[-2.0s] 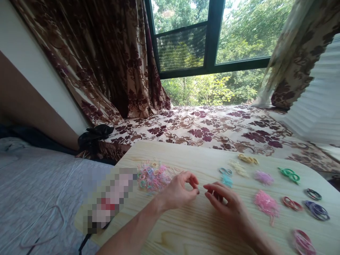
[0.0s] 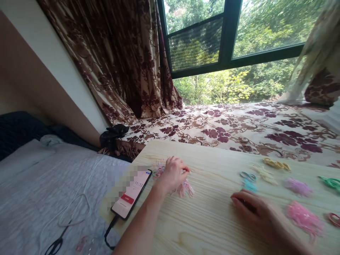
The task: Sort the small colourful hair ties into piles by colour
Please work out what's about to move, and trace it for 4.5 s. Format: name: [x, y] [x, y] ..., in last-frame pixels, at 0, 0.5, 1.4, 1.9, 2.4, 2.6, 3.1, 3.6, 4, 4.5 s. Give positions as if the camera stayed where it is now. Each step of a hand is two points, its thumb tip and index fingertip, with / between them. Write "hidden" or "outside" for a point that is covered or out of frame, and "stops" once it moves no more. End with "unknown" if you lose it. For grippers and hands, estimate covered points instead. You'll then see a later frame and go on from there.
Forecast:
small pink hair tie: hidden hidden hidden [208, 185] [220, 198] [224, 201] [228, 201] [238, 199] [305, 207] hidden
left hand: [186, 170]/[190, 172] [190, 171]/[194, 172] [190, 171]/[191, 175] [206, 182]/[209, 185] [219, 197]/[220, 189] [223, 202]/[222, 193] [217, 196]/[224, 190] [214, 190]/[221, 189] [208, 183]/[213, 183] [198, 173]/[202, 172]
right hand: [233, 198]/[232, 203] [232, 199]/[231, 203] [234, 198]/[231, 203] [234, 198]/[231, 203] [228, 199]/[222, 196] [226, 200]/[223, 203] [229, 199]/[227, 207] [242, 198]/[241, 204] [307, 205]/[310, 216] [297, 196]/[312, 213]

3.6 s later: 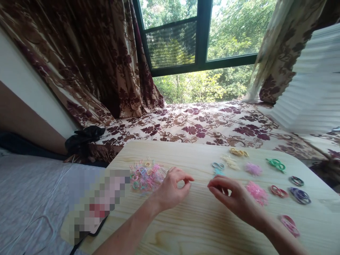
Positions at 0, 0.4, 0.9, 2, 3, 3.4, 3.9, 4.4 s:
small pink hair tie: [208, 187] [256, 184] hidden hidden hidden hidden hidden hidden
small pale yellow hair tie: hidden hidden hidden hidden [180, 177] [189, 183] [191, 181] [229, 160]
left hand: [188, 183]/[195, 181] [184, 178]/[189, 176] [175, 169]/[179, 168] [165, 169]/[168, 168] [179, 175]/[181, 178] [187, 183]/[188, 187] [185, 179]/[187, 182] [177, 171]/[177, 176]
right hand: [211, 186]/[211, 192] [257, 182]/[259, 191] [251, 177]/[260, 188] [191, 184]/[191, 190] [192, 182]/[188, 183] [193, 182]/[188, 179] [193, 182]/[191, 185] [230, 160]/[229, 162]

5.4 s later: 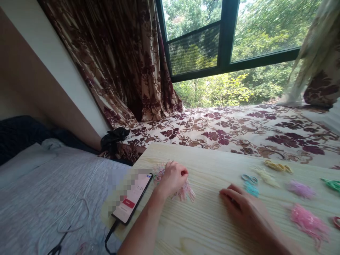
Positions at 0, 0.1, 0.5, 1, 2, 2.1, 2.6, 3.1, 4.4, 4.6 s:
small pale yellow hair tie: hidden hidden hidden hidden [211, 195] [214, 196] [219, 196] [269, 174] hidden hidden
left hand: [186, 173]/[189, 177] [184, 173]/[187, 176] [189, 188]/[194, 193] [191, 179]/[192, 183] [210, 192]/[212, 196] [212, 194]/[213, 198] [212, 194]/[215, 198] [197, 177]/[202, 179] [192, 174]/[196, 176] [193, 174]/[196, 175]
right hand: [222, 195]/[219, 198] [223, 194]/[220, 196] [224, 194]/[220, 195] [224, 194]/[221, 195] [222, 197]/[214, 189] [222, 198]/[213, 189] [224, 196]/[219, 198] [273, 173]/[270, 174] [302, 183]/[282, 180] [296, 184]/[281, 182]

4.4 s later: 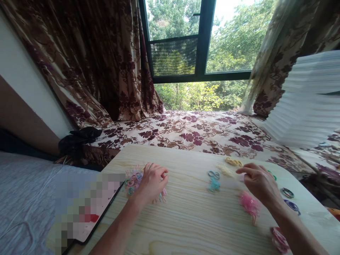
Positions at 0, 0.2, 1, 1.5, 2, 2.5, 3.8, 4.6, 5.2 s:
small lilac hair tie: hidden hidden hidden hidden hidden hidden [184, 188] [180, 181] [186, 187]
left hand: [165, 174]/[168, 175] [166, 174]/[169, 175] [161, 173]/[163, 176] [162, 180]/[162, 183] [159, 175]/[163, 177] [160, 175]/[161, 180] [183, 184]/[184, 185] [179, 181]/[180, 180] [185, 183]/[185, 183]
right hand: [246, 173]/[235, 172] [243, 175]/[234, 175] [215, 178]/[206, 175] [195, 188]/[190, 187] [195, 187]/[190, 188] [195, 188]/[190, 189] [187, 191]/[184, 193] [211, 176]/[206, 173] [187, 191]/[185, 194]

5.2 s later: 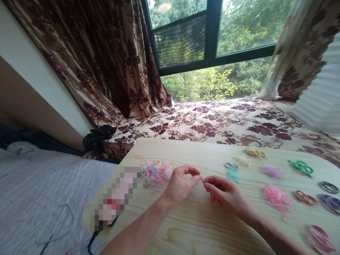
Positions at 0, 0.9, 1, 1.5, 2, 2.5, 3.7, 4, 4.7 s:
small lilac hair tie: [202, 179] [205, 182] [206, 182] [206, 184] [212, 182] [279, 171] hidden hidden hidden
small pale yellow hair tie: hidden [203, 183] [204, 183] [197, 172] [197, 175] [198, 173] [202, 179] [206, 182] [216, 176]
left hand: [201, 175]/[200, 175] [201, 183]/[208, 182] [202, 183]/[207, 182] [197, 171]/[197, 172] [198, 173]/[198, 175] [198, 174]/[197, 175] [200, 179]/[202, 178] [205, 181]/[203, 176] [200, 176]/[200, 174]
right hand: [204, 183]/[201, 186] [206, 179]/[208, 190] [206, 179]/[208, 190] [205, 180]/[210, 193] [214, 180]/[215, 189] [280, 167]/[281, 176] [217, 177]/[213, 181] [210, 182]/[206, 182] [215, 175]/[214, 179]

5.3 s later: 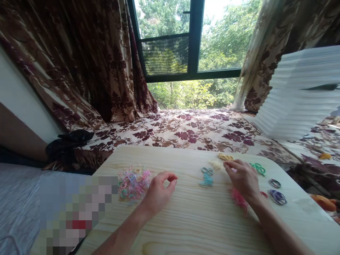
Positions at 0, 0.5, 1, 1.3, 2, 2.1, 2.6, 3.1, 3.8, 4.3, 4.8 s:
small teal hair tie: hidden hidden hidden hidden hidden hidden hidden hidden [165, 184] [176, 190] [179, 192]
left hand: [175, 180]/[177, 179] [175, 181]/[178, 180] [158, 170]/[161, 172] [152, 175]/[155, 177] [152, 182]/[156, 183] [152, 181]/[156, 181] [152, 182]/[158, 183] [154, 186]/[157, 188] [163, 183]/[165, 185] [172, 190]/[177, 190] [175, 192]/[178, 188]
right hand: [226, 163]/[224, 164] [224, 165]/[223, 165] [193, 179]/[196, 189] [186, 188]/[188, 197] [187, 187]/[188, 195] [187, 188]/[188, 195] [187, 187]/[188, 194] [187, 188]/[188, 195] [187, 188]/[187, 195] [182, 194]/[179, 192] [183, 190]/[182, 198]

